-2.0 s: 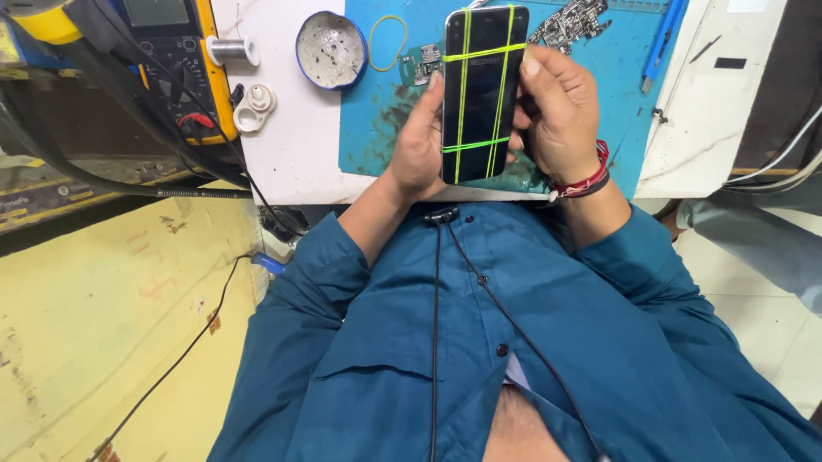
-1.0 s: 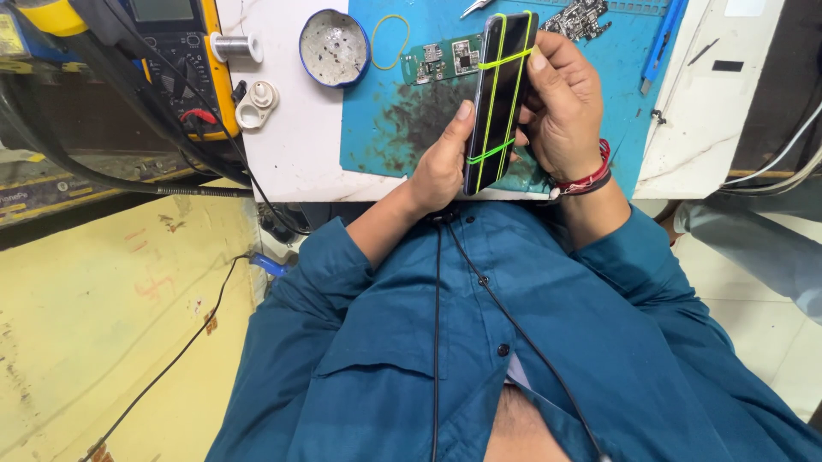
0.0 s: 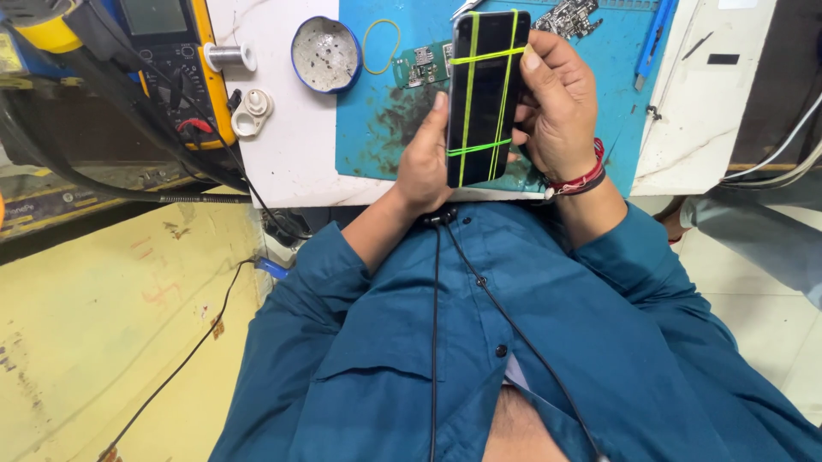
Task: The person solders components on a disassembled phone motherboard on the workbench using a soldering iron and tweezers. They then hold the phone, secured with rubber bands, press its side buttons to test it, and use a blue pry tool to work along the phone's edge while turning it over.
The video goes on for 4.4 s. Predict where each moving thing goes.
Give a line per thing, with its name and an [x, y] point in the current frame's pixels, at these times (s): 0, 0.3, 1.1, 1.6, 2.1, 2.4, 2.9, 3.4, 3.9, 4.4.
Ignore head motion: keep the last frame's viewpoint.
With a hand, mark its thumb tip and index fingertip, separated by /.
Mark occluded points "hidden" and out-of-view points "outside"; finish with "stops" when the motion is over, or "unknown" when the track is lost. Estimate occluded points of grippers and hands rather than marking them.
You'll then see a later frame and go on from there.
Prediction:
left hand: [437, 95]/[507, 96] [427, 91]/[502, 97] [433, 91]/[491, 86] [432, 94]/[472, 82] [433, 91]/[480, 85] stops
right hand: [536, 53]/[516, 44] [536, 63]/[518, 53] [516, 101]/[508, 47] [493, 106]/[509, 44] [512, 105]/[512, 48] [518, 103]/[511, 45] [503, 111]/[511, 40] [518, 108]/[515, 38] stops

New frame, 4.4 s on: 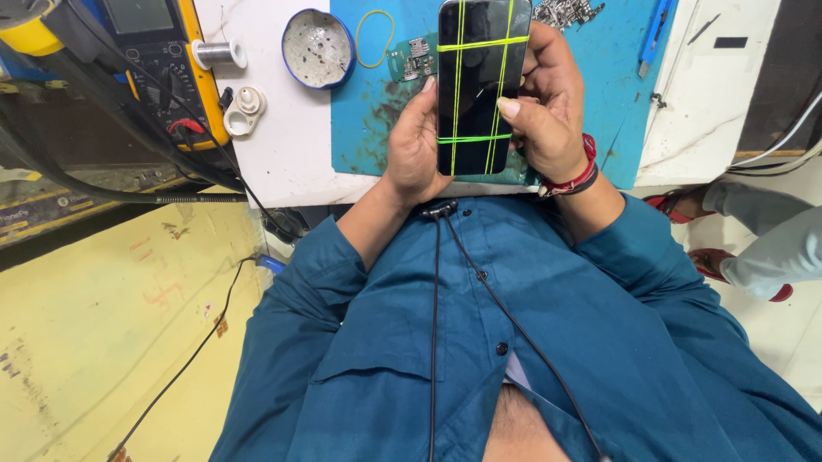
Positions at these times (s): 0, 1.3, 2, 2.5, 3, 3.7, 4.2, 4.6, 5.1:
smartphone wrapped in green rubber bands: [482, 85] [476, 90] [475, 99] [489, 96] [495, 93] [501, 65] [497, 56] [495, 46] [502, 47]
left hand: [429, 83]/[478, 73] [386, 69]/[505, 83] [462, 115]/[498, 107] [488, 123]/[515, 109] [500, 138]/[523, 114] [469, 115]/[464, 79] [460, 106]/[451, 68] [429, 90]/[438, 59] [386, 86]/[442, 55]
right hand: [509, 102]/[511, 33] [550, 95]/[510, 32] [551, 105]/[515, 41] [549, 94]/[522, 45] [541, 80]/[523, 36] [552, 44]/[559, 9] [549, 41]/[555, 3] [570, 40]/outside [582, 41]/outside

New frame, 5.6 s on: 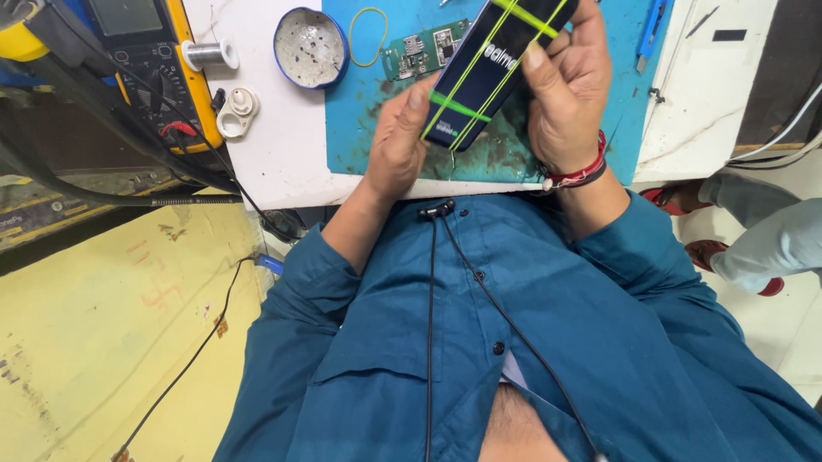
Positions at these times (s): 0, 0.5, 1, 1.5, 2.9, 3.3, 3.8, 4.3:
smartphone wrapped in green rubber bands: [496, 59] [479, 74] [474, 92] [479, 91] [480, 89] [476, 90] [474, 87] [470, 84]
blue pry blade tool: [655, 18] [655, 18] outside [612, 107] [578, 136] [578, 139] [578, 136] [572, 145]
left hand: [417, 92]/[465, 71] [439, 100]/[491, 76] [487, 137]/[481, 54] [499, 135]/[471, 57] [505, 134]/[470, 48] [504, 136]/[468, 51] [503, 132]/[469, 49] [499, 128]/[463, 49]
right hand: [529, 53]/outside [532, 49]/outside [664, 31]/[682, 12] [557, 99]/[560, 58] [519, 98]/[520, 79] [518, 99]/[517, 80] [521, 103]/[520, 82] [512, 108]/[511, 93]

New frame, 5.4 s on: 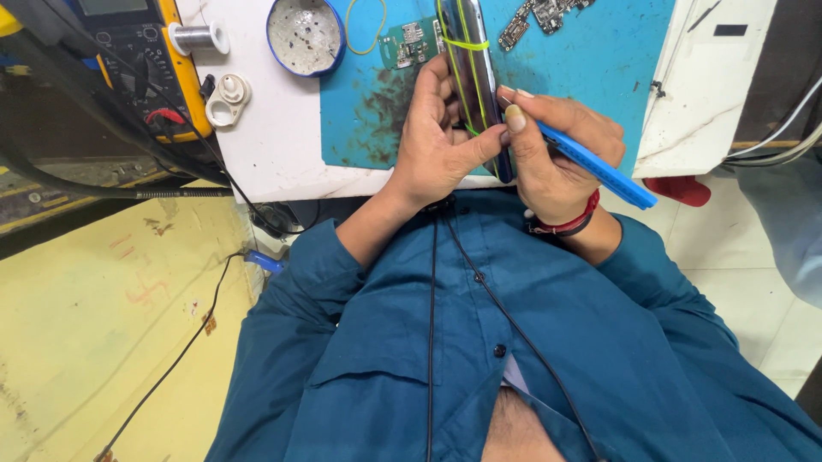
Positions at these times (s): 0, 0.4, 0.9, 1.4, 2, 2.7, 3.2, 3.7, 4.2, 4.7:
smartphone wrapped in green rubber bands: [478, 86] [474, 84] [480, 69] [487, 61] [440, 80] [432, 80] [438, 81] [441, 89] [444, 96] [443, 101]
blue pry blade tool: [581, 155] [575, 152] [603, 114] [604, 84] [571, 129] outside [596, 3] stops
left hand: [503, 131]/[467, 50] [499, 131]/[463, 50] [483, 107]/[458, 44] [459, 95]/[449, 37] [412, 97]/[449, 38] [378, 51]/[469, 43] [355, 49]/[472, 48] [380, 52]/[475, 58] [390, 54]/[472, 72] [395, 52]/[464, 64]
right hand: [516, 108]/[516, 94] [512, 105]/[513, 92] [564, 84]/[561, 59] [580, 54]/[570, 34] [529, 118]/[517, 93] [575, 36]/[609, 5] [494, 107]/[501, 73] [505, 108]/[507, 74] [502, 106]/[504, 79] [496, 107]/[500, 86]

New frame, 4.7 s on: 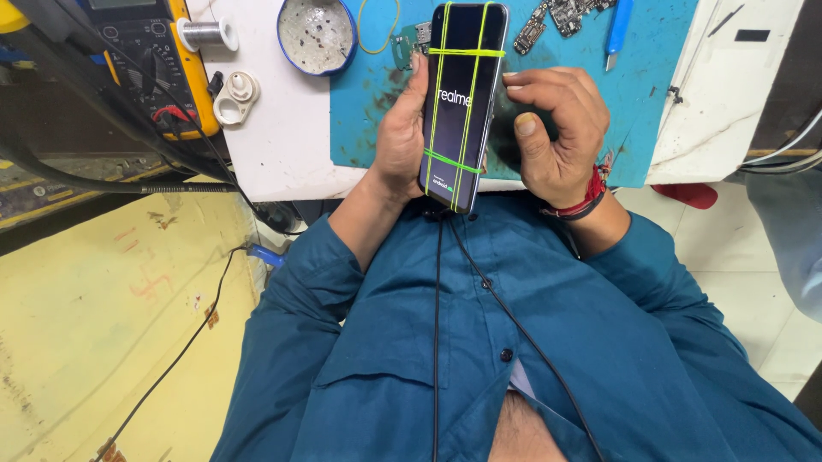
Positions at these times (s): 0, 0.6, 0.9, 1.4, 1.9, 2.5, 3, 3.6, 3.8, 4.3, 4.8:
smartphone wrapped in green rubber bands: [460, 107] [457, 108] [457, 108] [465, 95] [470, 82] [480, 82] stops
left hand: [414, 57]/[483, 70] [415, 61]/[479, 79] [416, 61]/[479, 81] [410, 62]/[486, 67] [410, 57]/[491, 62] [397, 53]/[502, 73] [399, 53]/[498, 80] [398, 54]/[498, 74] [399, 54]/[497, 78] [397, 58]/[500, 78] [395, 57]/[503, 72]
right hand: [515, 116]/[519, 94] [509, 116]/[512, 101] [506, 116]/[509, 104] [511, 106]/[515, 100] [531, 83]/[528, 73] [525, 83]/[538, 56] [527, 81]/[536, 59] [529, 81]/[536, 62] [530, 81]/[535, 59] [503, 113]/[524, 74] [484, 147]/[509, 57]

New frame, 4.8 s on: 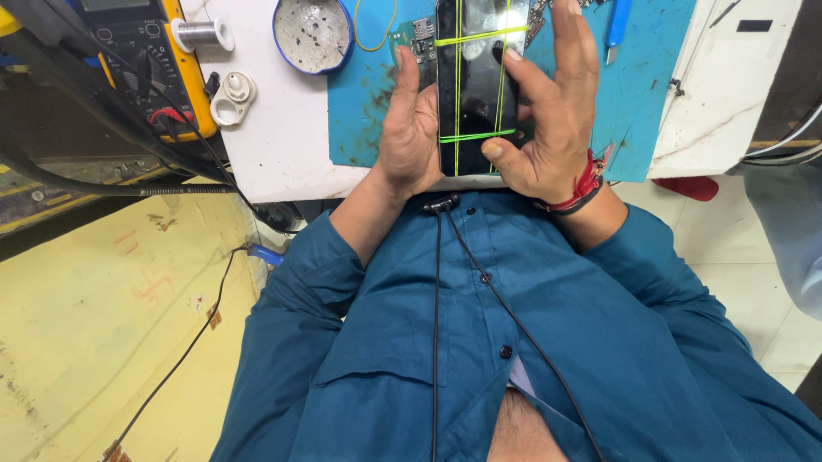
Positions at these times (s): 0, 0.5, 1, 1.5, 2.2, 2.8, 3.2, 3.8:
smartphone wrapped in green rubber bands: [480, 82] [479, 82] [477, 82] [477, 82] [474, 78] [470, 74] [471, 74] [498, 80]
left hand: [392, 55]/[501, 69] [394, 56]/[503, 65] [395, 53]/[496, 72] [394, 51]/[497, 75] [387, 48]/[500, 61] [380, 55]/[503, 47] [381, 55]/[496, 57] [403, 91]/[511, 65]
right hand: [482, 145]/[507, 54] [488, 145]/[509, 61] [487, 146]/[498, 75] [484, 143]/[488, 88] [515, 149]/[496, 98] [557, 108]/[564, 83] [483, 150]/[515, 102] [541, 144]/[527, 143]

